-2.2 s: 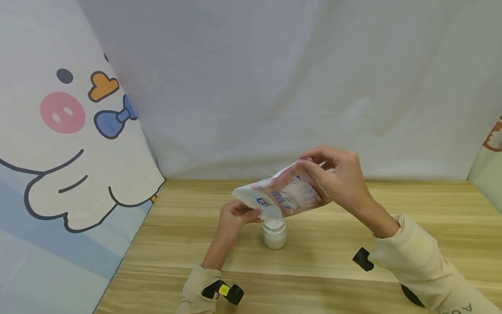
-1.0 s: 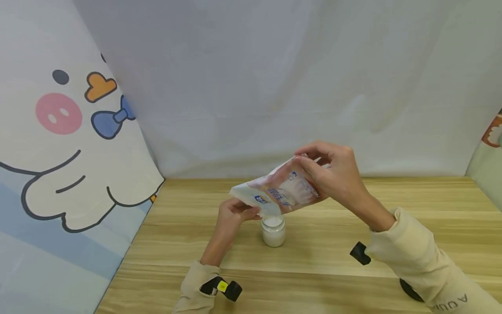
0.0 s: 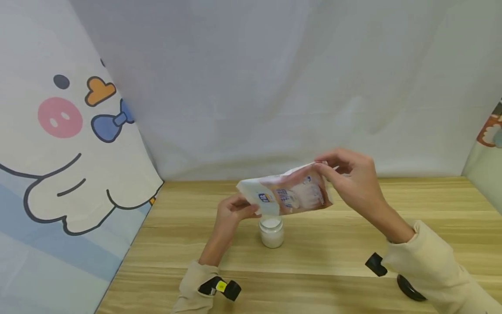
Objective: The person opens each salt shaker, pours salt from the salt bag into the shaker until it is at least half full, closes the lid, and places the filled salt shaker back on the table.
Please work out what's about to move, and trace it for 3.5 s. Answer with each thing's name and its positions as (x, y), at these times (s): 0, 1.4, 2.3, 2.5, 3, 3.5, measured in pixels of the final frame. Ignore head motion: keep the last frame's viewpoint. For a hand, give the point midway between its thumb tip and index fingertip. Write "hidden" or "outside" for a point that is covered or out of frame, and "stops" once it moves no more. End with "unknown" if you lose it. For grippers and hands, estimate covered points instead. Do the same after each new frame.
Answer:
white and pink salt bag: (287, 193) (303, 221) (323, 247) (325, 249) (328, 252) (326, 248)
left hand: (254, 200) (273, 195) (307, 203) (308, 205) (310, 207) (305, 207)
right hand: (308, 164) (336, 233) (340, 280) (341, 282) (346, 285) (341, 276)

